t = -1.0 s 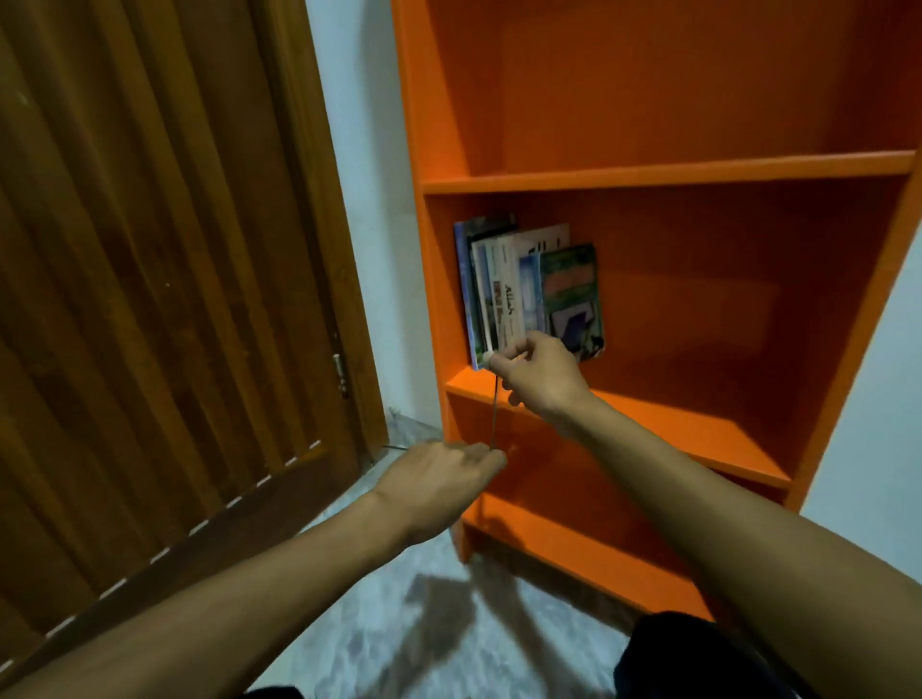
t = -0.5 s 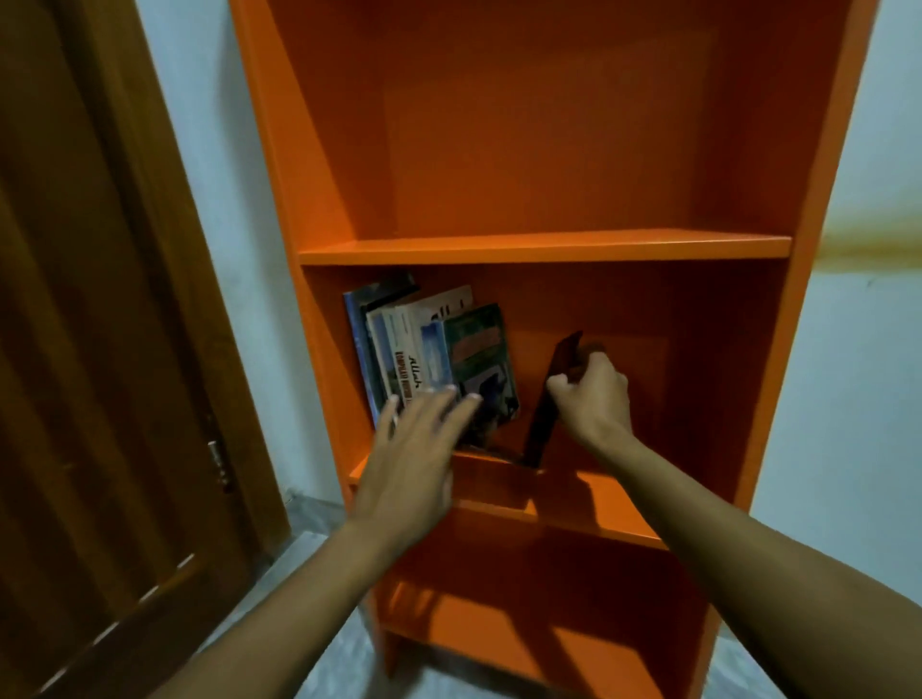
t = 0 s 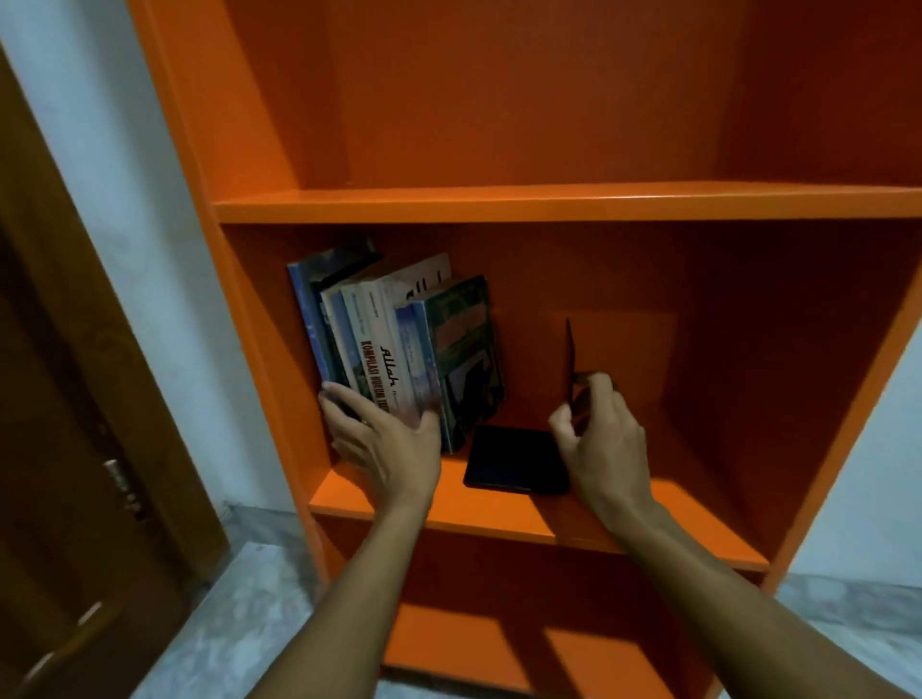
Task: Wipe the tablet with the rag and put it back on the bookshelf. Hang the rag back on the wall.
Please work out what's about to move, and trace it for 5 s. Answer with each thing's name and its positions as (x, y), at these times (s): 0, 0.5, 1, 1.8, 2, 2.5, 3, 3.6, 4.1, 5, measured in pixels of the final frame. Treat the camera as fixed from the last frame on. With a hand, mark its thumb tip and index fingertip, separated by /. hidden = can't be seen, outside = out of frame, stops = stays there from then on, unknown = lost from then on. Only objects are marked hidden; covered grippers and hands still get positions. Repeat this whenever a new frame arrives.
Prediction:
black metal bookend: (559, 425) (542, 417) (479, 389) (457, 375) (451, 370) (448, 366) (443, 407) stops
bunch of books: (396, 353) (408, 347) (381, 351) (381, 346) (379, 349) (382, 349) (385, 418) stops
left hand: (434, 407)/(331, 387) (466, 364)/(344, 347) (434, 371)/(316, 335) (440, 393)/(310, 353) (421, 414)/(337, 357) (408, 409)/(355, 351) (318, 502)/(345, 474) outside outside outside
right hand: (561, 408)/(576, 394) (534, 419)/(560, 381) (465, 424)/(488, 412) (452, 425)/(455, 417) (453, 418)/(454, 398) (437, 415)/(457, 381) (389, 566)/(385, 582) outside outside outside

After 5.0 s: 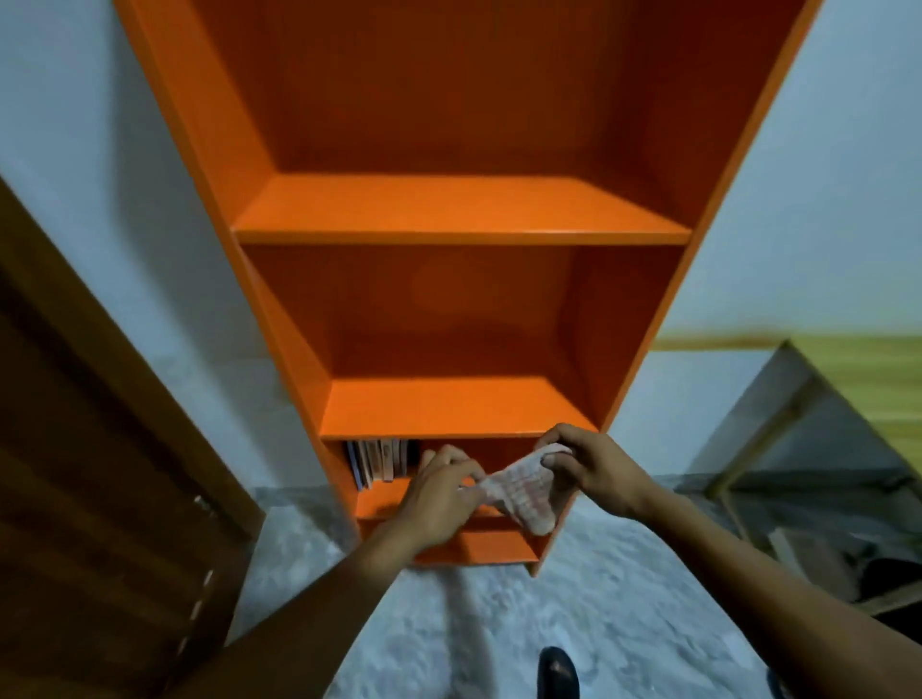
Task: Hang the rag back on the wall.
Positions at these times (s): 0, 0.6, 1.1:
pale checked rag: (526, 490) (807, 350) outside
left hand: (487, 488)/(483, 483) (787, 307)/(794, 302) outside
right hand: (544, 455)/(543, 457) (829, 319)/(835, 319) outside

